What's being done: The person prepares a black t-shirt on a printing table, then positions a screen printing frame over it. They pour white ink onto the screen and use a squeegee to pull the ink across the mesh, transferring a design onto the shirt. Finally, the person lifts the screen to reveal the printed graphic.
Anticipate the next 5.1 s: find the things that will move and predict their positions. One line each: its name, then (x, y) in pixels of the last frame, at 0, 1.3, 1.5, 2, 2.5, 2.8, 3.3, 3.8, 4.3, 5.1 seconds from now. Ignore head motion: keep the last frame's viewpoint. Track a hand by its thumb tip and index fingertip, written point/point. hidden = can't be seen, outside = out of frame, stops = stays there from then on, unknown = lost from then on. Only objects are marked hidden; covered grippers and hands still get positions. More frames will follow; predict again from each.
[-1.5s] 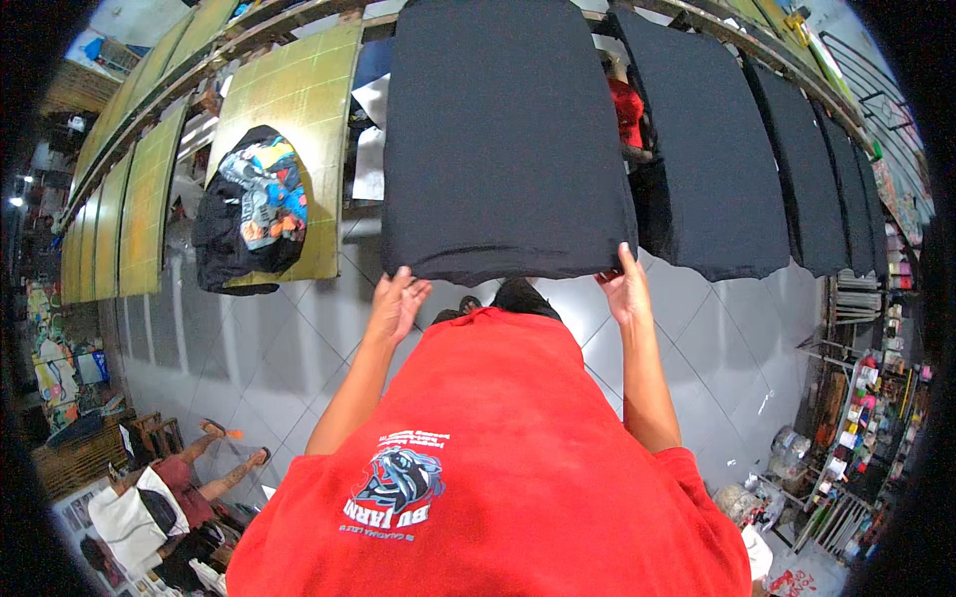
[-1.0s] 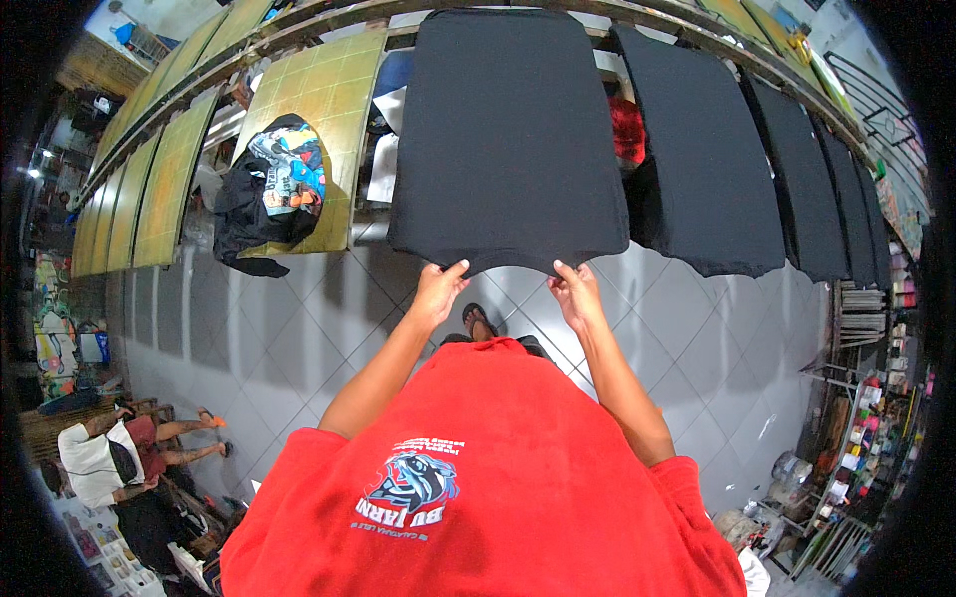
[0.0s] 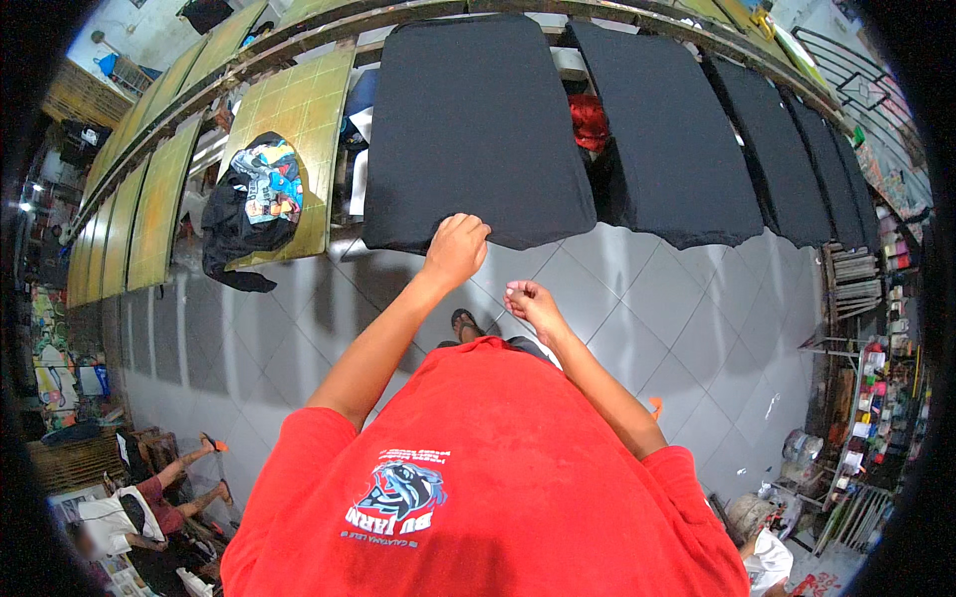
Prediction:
left hand: (481, 244)/(487, 231) (487, 221)/(486, 223) (487, 219)/(485, 222) (483, 273)/(491, 242) (485, 282)/(494, 242) (472, 288)/(476, 247) (416, 209)/(399, 179) (369, 198)/(389, 204) (431, 197)/(419, 158) (402, 248)/(377, 217)
right hand: (508, 291)/(506, 287) (485, 244)/(494, 234) (485, 241)/(494, 232) (493, 265)/(490, 267) (497, 264)/(498, 222) (552, 256)/(579, 214) (589, 175)/(593, 173) (592, 184)/(583, 194) (536, 187)/(538, 147) (415, 216)/(394, 167)

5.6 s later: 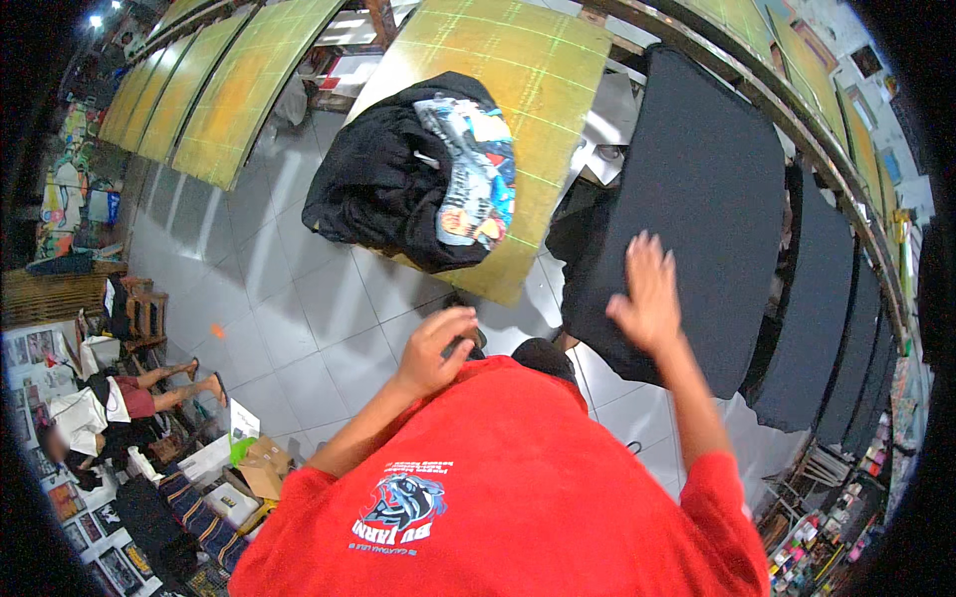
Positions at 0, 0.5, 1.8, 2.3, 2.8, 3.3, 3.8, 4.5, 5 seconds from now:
black long-sleeve shirt with colorful print: (415, 173) (422, 163) (311, 233) (202, 424) (266, 492) (319, 463) (332, 437) (388, 408) (379, 395)
left hand: (469, 344)/(472, 323) (397, 169)/(374, 133) (289, 230)/(313, 228) (181, 466)/(184, 458) (239, 480)/(236, 462) (285, 468)/(289, 465) (297, 447)/(294, 427) (303, 348)/(309, 330) (268, 357)/(264, 346)
right hand: (612, 300)/(636, 244) (712, 345)/(738, 344) (267, 365)/(263, 356) (179, 501)/(115, 457) (251, 508)/(249, 496) (327, 495)/(335, 481) (352, 474)/(351, 468) (458, 483)/(477, 479) (526, 454)/(550, 455)

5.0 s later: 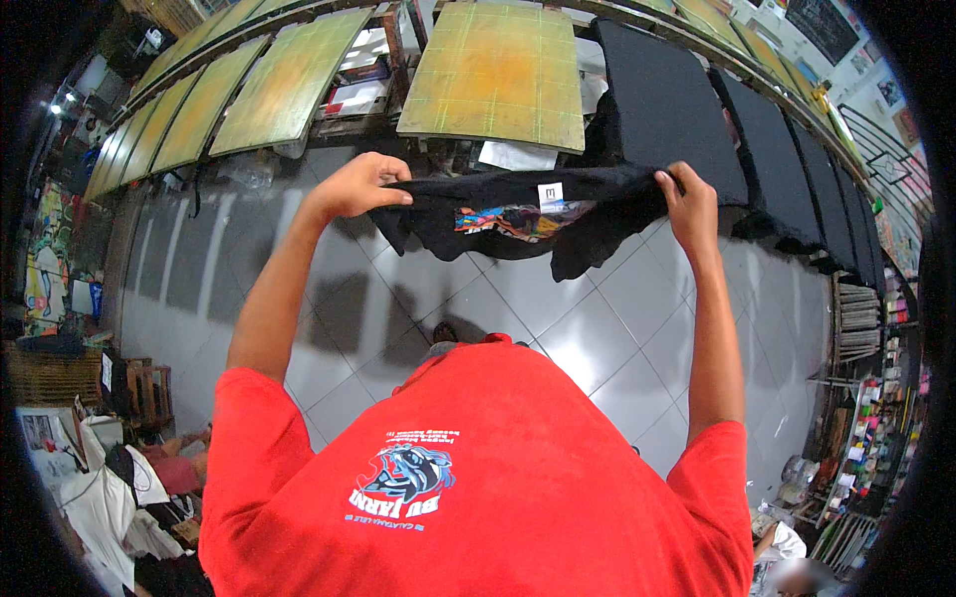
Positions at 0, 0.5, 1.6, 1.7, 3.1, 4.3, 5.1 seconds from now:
black long-sleeve shirt with colorful print: (523, 213) (488, 418) (431, 463) (433, 461) (423, 155) (476, 106) (458, 219)
left hand: (406, 202)/(401, 191) (298, 507)/(314, 489) (475, 315)/(483, 306) (478, 313)/(486, 303) (309, 110)/(326, 105) outside (347, 226)/(342, 209)
right hand: (657, 177)/(670, 178) (667, 552)/(661, 524) (535, 304)/(540, 307) (541, 302)/(544, 304) (583, 167)/(580, 147) (744, 41)/(735, 26) (583, 245)/(591, 234)

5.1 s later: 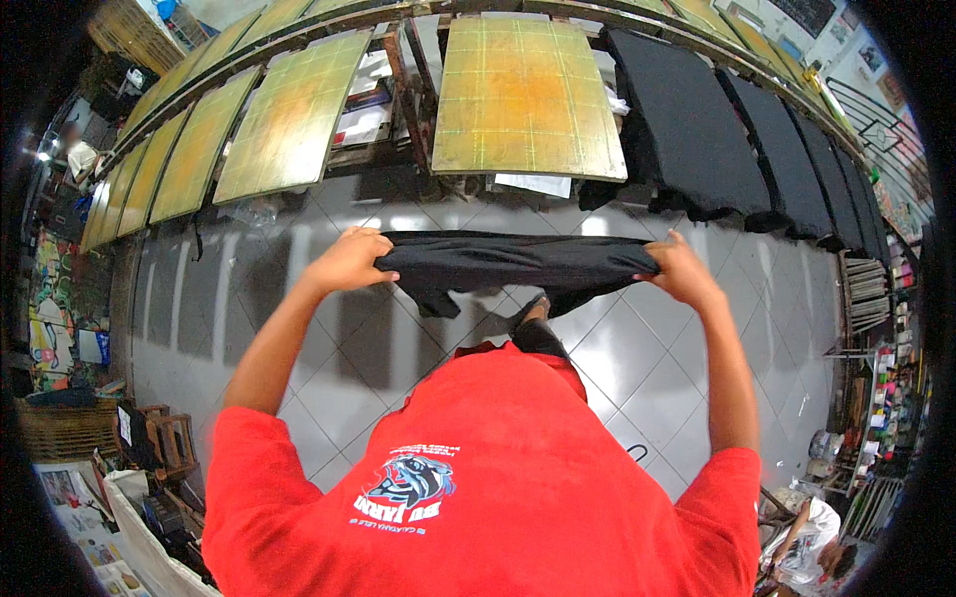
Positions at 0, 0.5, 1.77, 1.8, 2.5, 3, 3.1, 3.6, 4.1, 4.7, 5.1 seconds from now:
black long-sleeve shirt with colorful print: (515, 264) (517, 214) (524, 190) (525, 188) (518, 127) (518, 130) (520, 126) (516, 137) (521, 123) (523, 112) (520, 113)
left hand: (392, 280)/(381, 261) (425, 185)/(415, 188) (426, 132)/(427, 127) (426, 132)/(427, 129) (439, 33)/(440, 32) (443, 36)/(445, 35) (448, 32)/(448, 29) (441, 37)/(438, 35) (421, 136)/(422, 143) (424, 170)/(421, 178) (393, 147)/(390, 156)
right hand: (639, 278)/(645, 265) (615, 214)/(616, 208) (620, 157)/(614, 147) (621, 154)/(616, 145) (599, 38)/(600, 39) (588, 41)/(590, 45) (583, 41)/(587, 41) (580, 42)/(583, 41) (616, 124)/(619, 122) (635, 189)/(630, 192) (651, 172)/(647, 177)

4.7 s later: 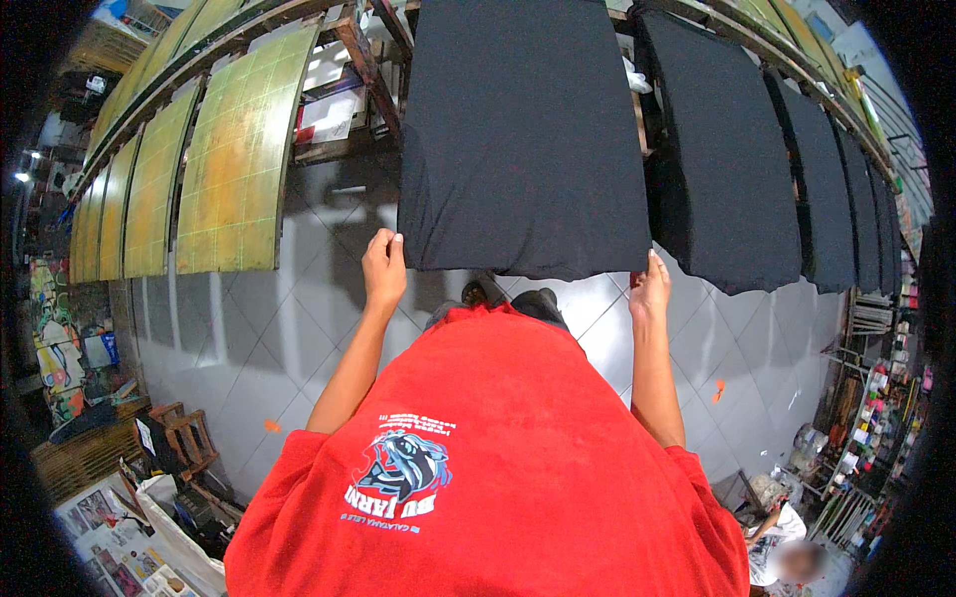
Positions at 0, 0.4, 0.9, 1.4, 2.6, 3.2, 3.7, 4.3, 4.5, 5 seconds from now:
left hand: (397, 235)/(394, 244) (356, 201)/(355, 211) (374, 209)/(376, 209) (405, 201)/(392, 211) (385, 223)/(377, 239) (380, 115)/(379, 129) (420, 12)/(415, 20) (414, 13)/(413, 22) (423, 11)/(424, 19) (422, 4)/(421, 10)
right hand: (654, 249)/(647, 251) (678, 235)/(672, 239) (656, 248)/(649, 245) (654, 234)/(654, 246) (682, 236)/(674, 237) (639, 77)/(634, 91) (594, 2)/(600, 11) (602, 9)/(602, 20) stops

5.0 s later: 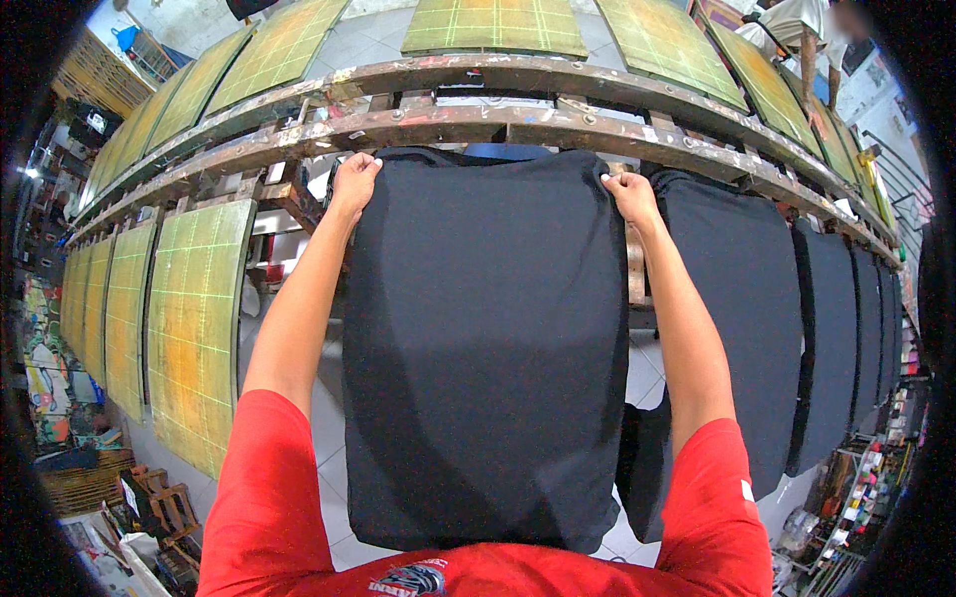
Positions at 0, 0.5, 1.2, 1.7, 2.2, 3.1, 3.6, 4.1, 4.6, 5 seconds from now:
black long-sleeve shirt with colorful print: (485, 336) (486, 336) (484, 338) (489, 362) (488, 397) (482, 407) (479, 403) (482, 415) (480, 402) (484, 398)
left hand: (379, 161)/(377, 169) (378, 164)/(374, 174) (366, 170)/(373, 177) (330, 435)/(345, 433) (350, 492)/(360, 490) (347, 463)/(353, 466) (346, 465)/(347, 465) (420, 513)/(419, 510) (399, 501)/(404, 499) (353, 462)/(358, 460)
right hand: (604, 176)/(607, 189) (619, 171)/(624, 179) (619, 184)/(610, 190) (628, 451)/(623, 444) (619, 490)/(606, 478) (618, 482)/(612, 487) (613, 485)/(606, 495) (563, 511)/(557, 510) (565, 511)/(559, 512) (616, 469)/(606, 471)

